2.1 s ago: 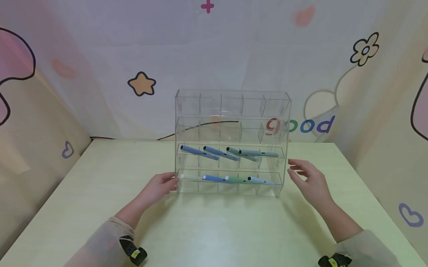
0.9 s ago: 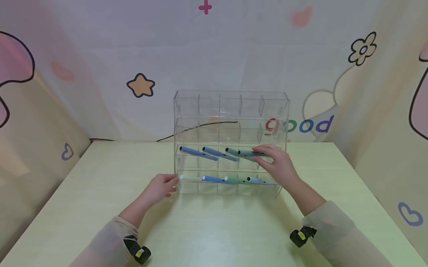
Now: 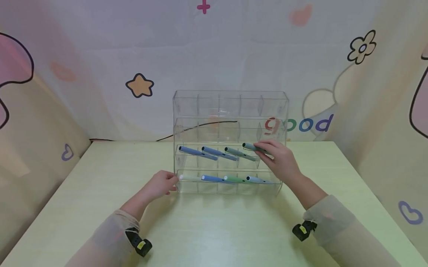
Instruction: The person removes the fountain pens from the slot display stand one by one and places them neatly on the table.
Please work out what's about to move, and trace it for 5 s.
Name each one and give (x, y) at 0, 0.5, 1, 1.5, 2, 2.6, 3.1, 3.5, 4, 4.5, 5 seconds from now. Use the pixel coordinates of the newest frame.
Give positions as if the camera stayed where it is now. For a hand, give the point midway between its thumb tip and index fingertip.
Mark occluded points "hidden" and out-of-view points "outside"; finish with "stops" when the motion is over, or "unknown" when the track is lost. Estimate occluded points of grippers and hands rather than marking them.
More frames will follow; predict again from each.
gray-green fountain pen: (258, 150) (265, 144) (264, 169) (244, 202) (226, 216) (211, 223) (207, 224) (202, 226) (201, 228) (194, 228) (191, 224)
right hand: (255, 150) (265, 145) (262, 160) (244, 186) (225, 197) (213, 201) (207, 198) (202, 201) (198, 204) (197, 203) (195, 200)

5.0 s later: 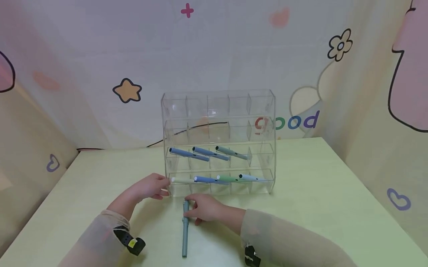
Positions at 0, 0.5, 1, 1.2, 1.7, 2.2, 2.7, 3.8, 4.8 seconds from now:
gray-green fountain pen: (231, 153) (231, 153) (231, 153) (231, 153) (231, 153) (231, 153) (231, 153) (232, 144) (238, 147)
right hand: (189, 203) (187, 201) (203, 191) (211, 184) (233, 153) (228, 150) (228, 151) (232, 144) (237, 146)

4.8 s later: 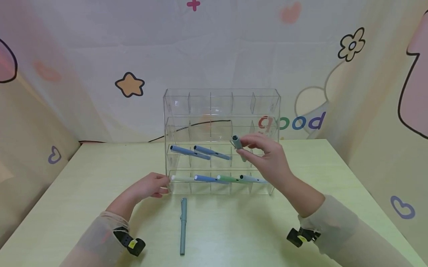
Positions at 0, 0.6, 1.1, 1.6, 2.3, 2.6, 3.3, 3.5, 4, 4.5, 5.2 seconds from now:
gray-green fountain pen: (239, 148) (232, 171) (225, 186) (220, 201) (216, 216) (214, 220) (217, 228) (218, 227) (208, 227) (200, 226) (194, 225)
right hand: (239, 147) (231, 164) (225, 177) (219, 189) (217, 198) (216, 198) (213, 208) (213, 209) (208, 204) (201, 202) (197, 202)

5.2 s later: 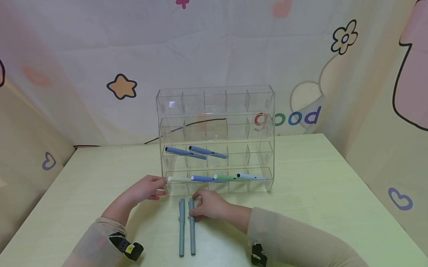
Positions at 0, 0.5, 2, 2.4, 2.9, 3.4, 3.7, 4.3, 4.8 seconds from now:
right hand: (195, 202) (193, 203) (201, 197) (205, 194) (208, 186) (213, 167) (214, 160) (209, 154) (205, 150)

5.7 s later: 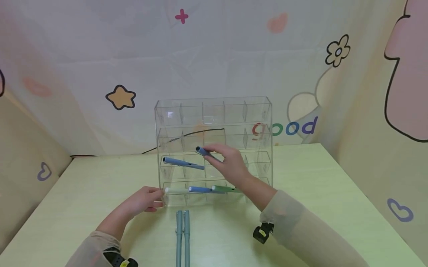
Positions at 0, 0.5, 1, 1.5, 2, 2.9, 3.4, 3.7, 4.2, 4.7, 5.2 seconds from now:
blue fountain pen: (206, 154) (212, 152) (219, 164) (222, 173) (217, 188) (215, 207) (215, 218) (214, 224) (217, 231) (225, 233) (222, 233)
right hand: (206, 153) (213, 154) (221, 162) (225, 168) (220, 182) (216, 194) (216, 199) (214, 203) (213, 210) (217, 215) (216, 214)

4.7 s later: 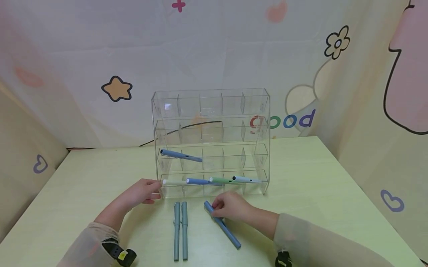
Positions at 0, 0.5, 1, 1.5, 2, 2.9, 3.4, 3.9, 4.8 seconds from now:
blue fountain pen: (222, 225) (219, 225) (213, 228) (204, 229) (196, 230) (193, 230) stops
right hand: (215, 208) (213, 206) (211, 205) (203, 203) (197, 204) (195, 204) (196, 200) (196, 193) (189, 159)

